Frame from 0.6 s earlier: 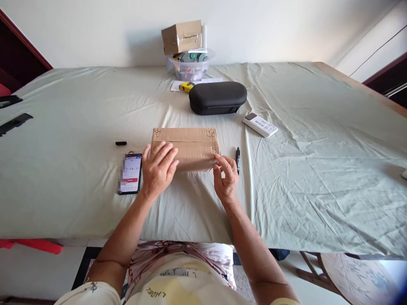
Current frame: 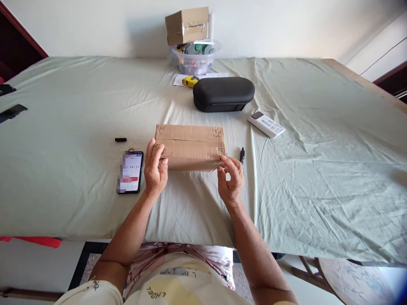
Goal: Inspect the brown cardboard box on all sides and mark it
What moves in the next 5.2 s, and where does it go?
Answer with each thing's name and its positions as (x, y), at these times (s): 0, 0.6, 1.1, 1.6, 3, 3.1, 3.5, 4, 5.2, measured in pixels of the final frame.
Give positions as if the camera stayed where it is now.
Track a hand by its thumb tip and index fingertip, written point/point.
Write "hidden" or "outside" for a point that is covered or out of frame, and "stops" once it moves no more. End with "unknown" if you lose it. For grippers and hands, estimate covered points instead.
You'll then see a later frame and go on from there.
brown cardboard box with scribbles: (190, 147) (191, 148) (199, 145) (200, 142) (196, 141) (196, 142) (195, 142) (201, 147) (206, 150)
left hand: (165, 160)/(163, 145) (168, 157)/(162, 143) (194, 176)/(192, 154) (197, 175)/(196, 158) (180, 169)/(181, 154) (177, 168)/(179, 153) (172, 163)/(163, 145) (190, 182)/(167, 149) (189, 177)/(176, 149)
right hand: (221, 167)/(219, 156) (221, 172)/(215, 164) (207, 179)/(203, 168) (201, 180)/(199, 165) (208, 171)/(208, 176) (206, 172)/(207, 178) (195, 178)/(195, 183) (187, 183)/(187, 185) (223, 165)/(230, 148)

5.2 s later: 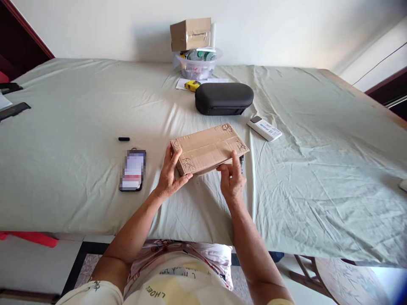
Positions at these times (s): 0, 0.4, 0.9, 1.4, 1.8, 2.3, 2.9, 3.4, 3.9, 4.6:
brown cardboard box with scribbles: (207, 150) (205, 152) (199, 146) (200, 147) (200, 147) (198, 148) (198, 148) (198, 146) stops
left hand: (190, 175)/(179, 148) (183, 173)/(173, 149) (173, 166)/(161, 143) (178, 165)/(158, 144) (186, 168)/(178, 151) (197, 168)/(182, 157) (174, 159)/(167, 148) (172, 164)/(168, 159) (168, 166)/(168, 165) (185, 164)/(167, 157)
right hand: (223, 165)/(230, 149) (230, 163)/(241, 148) (231, 161)/(231, 154) (233, 160)/(231, 168) (218, 165)/(231, 163) (205, 167)/(227, 159) (229, 163)/(229, 162) (223, 165)/(224, 164) (216, 171)/(219, 172) (207, 166)/(224, 163)

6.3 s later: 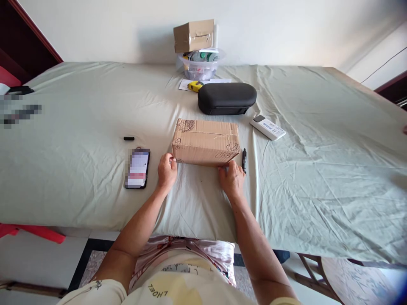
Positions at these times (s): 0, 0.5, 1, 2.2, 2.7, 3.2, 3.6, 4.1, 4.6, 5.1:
brown cardboard box with scribbles: (205, 142) (206, 142) (205, 144) (210, 145) (212, 144) stops
black marker pen: (244, 160) (244, 160) (244, 160) (241, 159) (271, 160) (194, 175) (195, 175) (204, 169) (249, 158) (238, 164)
left hand: (172, 159)/(173, 159) (172, 159)/(173, 159) (172, 159)/(172, 160) (179, 148)/(181, 142) (181, 150)/(184, 140) (185, 153)/(176, 136) (184, 154)/(181, 142) (181, 159)/(182, 149) (145, 156)/(138, 147) (147, 168)/(131, 165)
right hand: (221, 168)/(224, 168) (223, 170)/(223, 168) (221, 168)/(224, 168) (238, 167)/(233, 162) (244, 161)/(262, 153) (195, 182)/(189, 176) (195, 180)/(189, 174) (202, 177)/(197, 170) (238, 161)/(241, 155) (233, 164)/(236, 157)

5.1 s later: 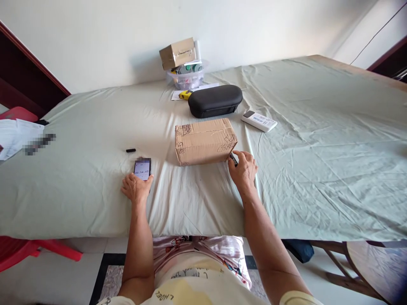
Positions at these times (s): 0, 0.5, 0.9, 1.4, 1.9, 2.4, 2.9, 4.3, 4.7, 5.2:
brown cardboard box with scribbles: (205, 141) (205, 141) (205, 141) (205, 141) (205, 141) (205, 141) (206, 142) (207, 139) (210, 133) (208, 135)
smartphone with lit screen: (141, 173) (154, 166) (179, 173) (180, 174) (152, 160) (147, 166) (146, 171) stops
left hand: (150, 175)/(134, 174) (163, 171)/(146, 167) (193, 178)/(166, 168) (196, 177)/(166, 170) (162, 168)/(141, 156) (155, 171)/(140, 162) (189, 149)/(184, 136) (180, 156)/(177, 149) (185, 157)/(181, 154) (196, 161)/(191, 163)
right hand: (229, 160)/(231, 153) (221, 159)/(219, 155) (185, 206)/(188, 199) (189, 193)/(193, 196) (192, 184)/(186, 178) (215, 163)/(211, 160) (231, 163)/(232, 159) (243, 151)/(243, 146) (219, 158)/(219, 156) (225, 158)/(228, 149)

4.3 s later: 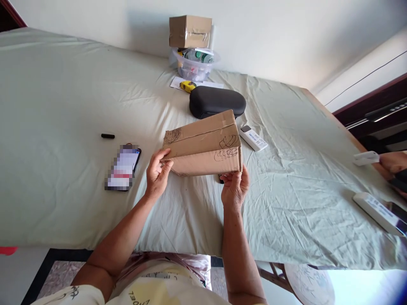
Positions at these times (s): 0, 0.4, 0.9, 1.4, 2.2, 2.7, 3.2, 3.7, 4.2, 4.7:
brown cardboard box with scribbles: (203, 146) (209, 140) (205, 142) (195, 147) (189, 154) (191, 157) (189, 154) (188, 151) (186, 147) (190, 146)
left hand: (171, 161)/(168, 151) (176, 164)/(171, 156) (187, 169)/(179, 167) (196, 178)/(195, 182) (166, 168)/(157, 151) (195, 181)/(164, 155) (185, 172)/(168, 153) (171, 161)/(159, 144) (166, 158)/(150, 144) (169, 159)/(155, 149)
right hand: (238, 170)/(237, 162) (211, 171)/(211, 167) (217, 172)/(221, 161) (221, 177)/(224, 167) (213, 182)/(213, 176) (197, 182)/(211, 184) (216, 182)/(215, 177) (214, 176)/(219, 169) (204, 177)/(204, 178) (208, 175)/(210, 173)

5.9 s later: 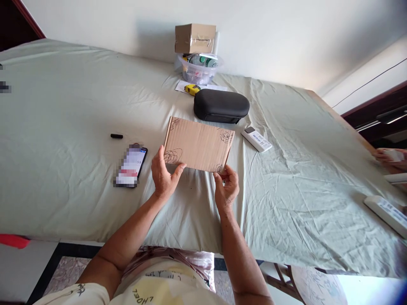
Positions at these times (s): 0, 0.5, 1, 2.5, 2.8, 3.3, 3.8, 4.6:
left hand: (184, 164)/(162, 145) (167, 158)/(163, 147) (175, 158)/(164, 148) (194, 172)/(166, 151) (195, 173)/(166, 151) (191, 167)/(164, 147) (179, 165)/(165, 148) (171, 164)/(169, 157)
right hand: (215, 172)/(222, 165) (220, 171)/(224, 164) (210, 176)/(212, 171) (200, 174)/(221, 168) (198, 175)/(223, 167) (212, 171)/(220, 167) (229, 176)/(227, 178) (218, 173)/(218, 172)

